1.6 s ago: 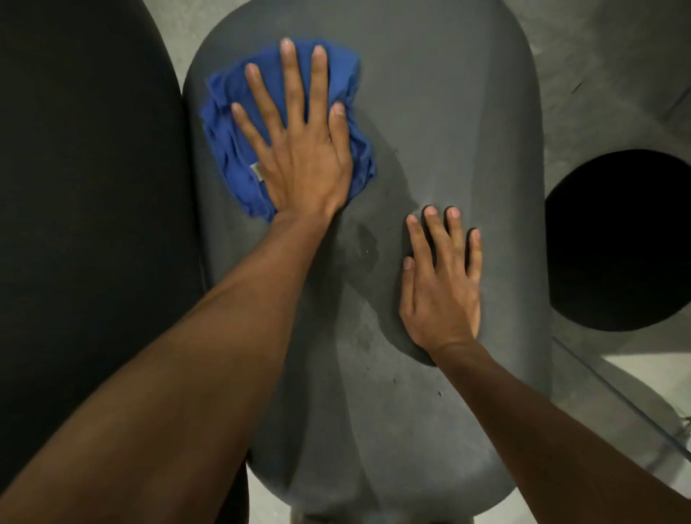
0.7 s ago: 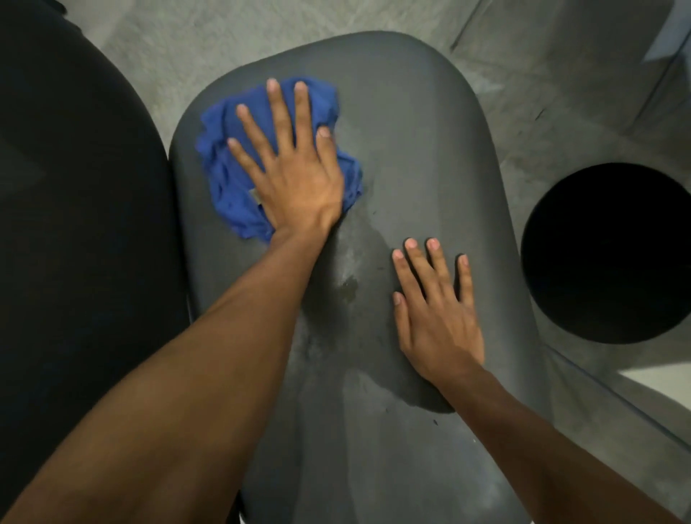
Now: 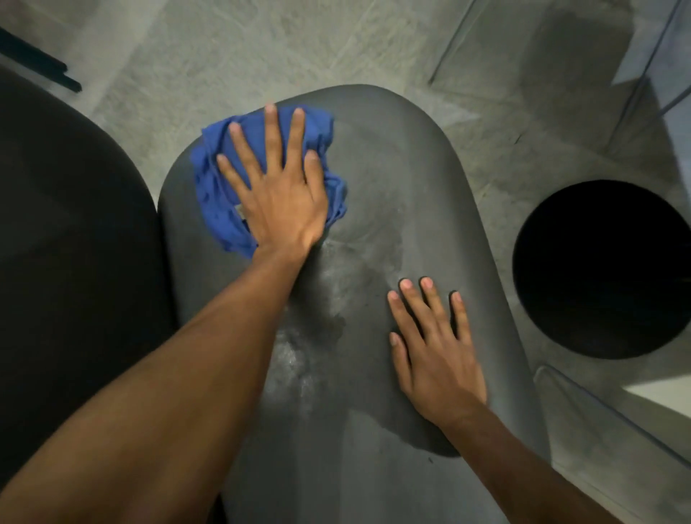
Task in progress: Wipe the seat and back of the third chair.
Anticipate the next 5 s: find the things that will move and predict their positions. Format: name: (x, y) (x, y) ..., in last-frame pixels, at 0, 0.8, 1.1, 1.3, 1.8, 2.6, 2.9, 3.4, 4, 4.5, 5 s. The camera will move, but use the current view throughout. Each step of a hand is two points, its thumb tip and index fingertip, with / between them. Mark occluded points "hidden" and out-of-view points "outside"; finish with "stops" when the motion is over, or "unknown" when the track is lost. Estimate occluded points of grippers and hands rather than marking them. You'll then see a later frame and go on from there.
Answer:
blue cleaning cloth: (268, 175) (309, 241) (392, 299) (364, 314) (368, 303) (465, 289) (471, 519) (409, 414) (363, 408) (355, 414) (277, 505)
left hand: (310, 155)/(293, 115) (362, 231)/(352, 187) (434, 335)/(448, 298) (404, 345)/(415, 304) (292, 395)/(267, 362) (292, 396)/(266, 363) (296, 396)/(271, 362) (298, 476)/(279, 433) (265, 491)/(253, 445) (411, 433)/(394, 381) (311, 498)/(290, 452)
right hand: (398, 332)/(400, 290) (444, 394)/(434, 352) (449, 399)/(435, 369) (477, 394)/(456, 372) (338, 347)/(336, 303) (439, 306)/(465, 264) outside/(450, 490) (373, 443)/(383, 391) (318, 417)/(324, 368) (441, 476)/(452, 425) (441, 471)/(453, 420)

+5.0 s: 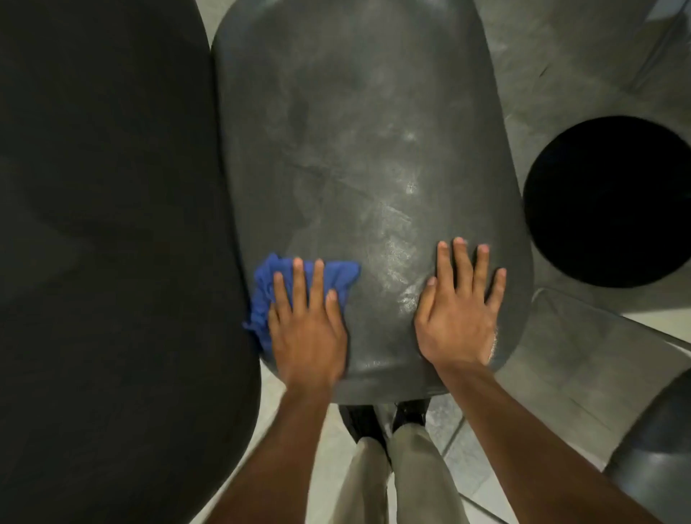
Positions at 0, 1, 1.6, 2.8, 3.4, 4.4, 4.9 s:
blue cleaning cloth: (296, 299) (257, 201) (345, 356) (320, 212) (364, 251) (398, 481) hidden
left hand: (325, 294)/(309, 266) (282, 186)/(265, 165) (376, 368)/(371, 329) (345, 210)/(339, 183) (358, 277)/(357, 245) (258, 430)/(310, 255) unknown
right hand: (436, 280)/(451, 245) (436, 279)/(451, 243) (434, 280)/(447, 246) (436, 289)/(445, 246) (405, 238)/(423, 217) (405, 420)/(321, 397) unknown

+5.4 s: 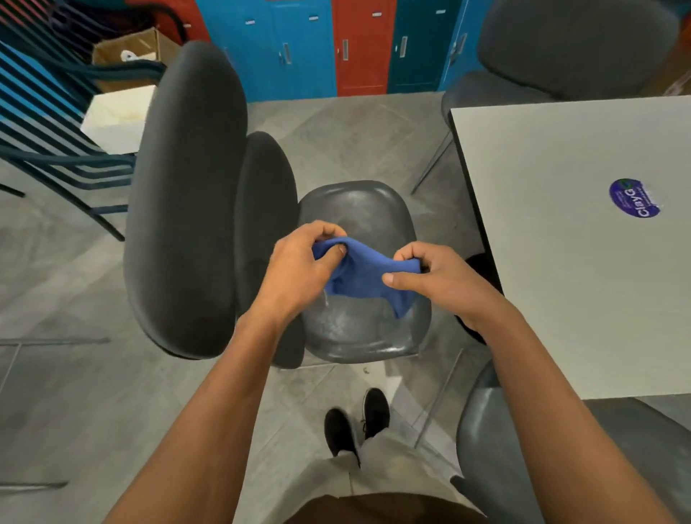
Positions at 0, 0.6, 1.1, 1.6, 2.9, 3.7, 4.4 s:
blue cleaning cloth: (365, 272) (285, 264) (139, 262) (142, 257) (167, 182) (192, 117) (163, 116)
left hand: (338, 248)/(345, 241) (249, 217)/(267, 210) (131, 239)/(136, 228) (126, 201)/(135, 183) (148, 152)/(154, 153) (144, 115)/(155, 123) (138, 117)/(151, 123)
right hand: (387, 279)/(395, 277) (284, 260)/(298, 267) (114, 289)/(125, 301) (133, 270)/(149, 235) (144, 189)/(176, 164) (183, 95)/(204, 98) (150, 81)/(160, 74)

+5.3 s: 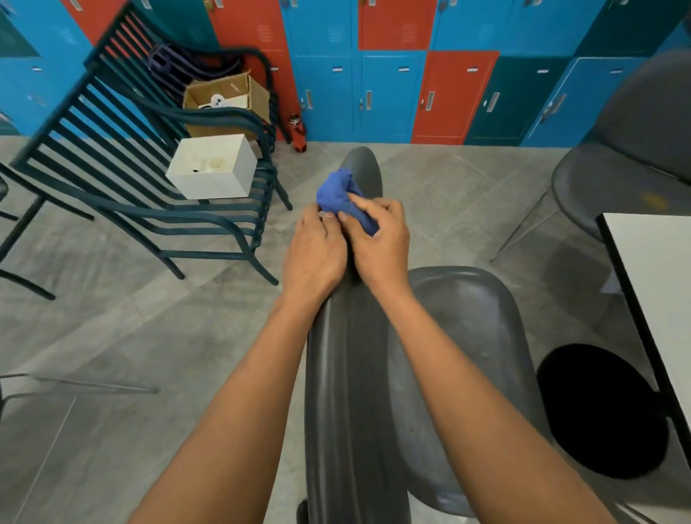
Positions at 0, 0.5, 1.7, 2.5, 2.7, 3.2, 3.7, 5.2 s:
blue cleaning cloth: (345, 200) (371, 172) (389, 205) (388, 231) (382, 279) (377, 340) (377, 381) outside
left hand: (326, 212)/(327, 212) (326, 208)/(323, 198) (353, 186)/(332, 179) (347, 180)/(331, 179) (352, 184)/(333, 184) (352, 194)/(328, 175) (348, 309)/(332, 259) (313, 427)/(309, 376)
right hand: (340, 218)/(346, 200) (366, 173)/(367, 173) (391, 204)/(391, 210) (387, 231)/(385, 238) (376, 272)/(382, 283) (369, 331)/(377, 337) (372, 386)/(372, 391) outside

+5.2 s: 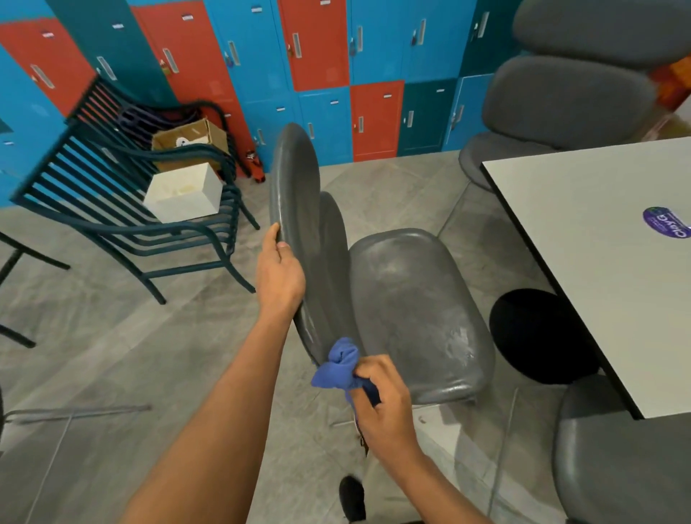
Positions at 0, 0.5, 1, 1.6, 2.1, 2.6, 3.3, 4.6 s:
blue cleaning cloth: (343, 373) (325, 385) (363, 380) (344, 306) (330, 252) (328, 207) (342, 255) (333, 200)
left hand: (278, 242)/(272, 224) (278, 242)/(272, 225) (284, 238)/(276, 220) (304, 200)/(287, 174) (309, 180)/(300, 154) (305, 171)/(298, 155) (306, 170)/(298, 156) (312, 173)/(300, 154)
right hand: (355, 385)/(349, 376) (334, 394)/(325, 384) (364, 367)/(367, 355) (346, 303)/(342, 297) (332, 255)/(327, 251) (324, 214)/(327, 214) (339, 237)/(338, 245) (320, 200)/(318, 215)

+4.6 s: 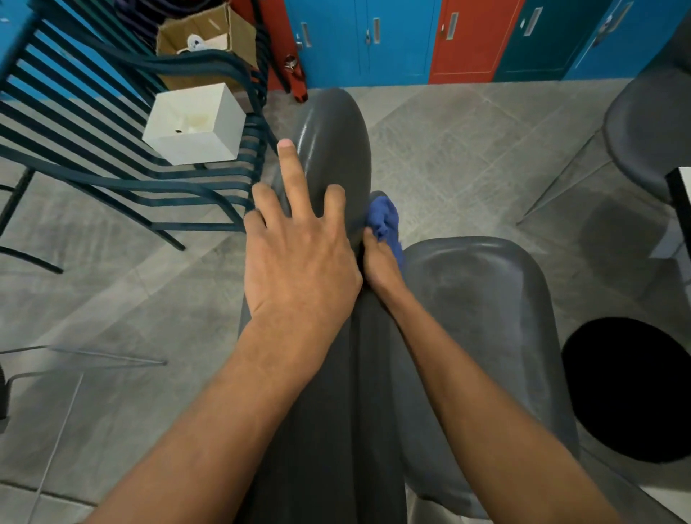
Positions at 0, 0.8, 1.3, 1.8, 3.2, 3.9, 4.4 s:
blue cleaning cloth: (385, 227) (388, 218) (399, 228) (396, 223) (389, 203) (397, 218) (397, 266)
left hand: (348, 234)/(330, 184) (338, 241)/(326, 188) (385, 187)/(374, 142) (400, 267)/(389, 241) (391, 357)/(363, 326) (384, 350)/(367, 321) (387, 350)/(373, 320)
right hand: (362, 229)/(356, 242) (375, 226)/(373, 234) (374, 247)/(370, 263) (391, 239)/(386, 247) (376, 199)/(378, 194) (383, 223)/(382, 218) (392, 259)/(383, 265)

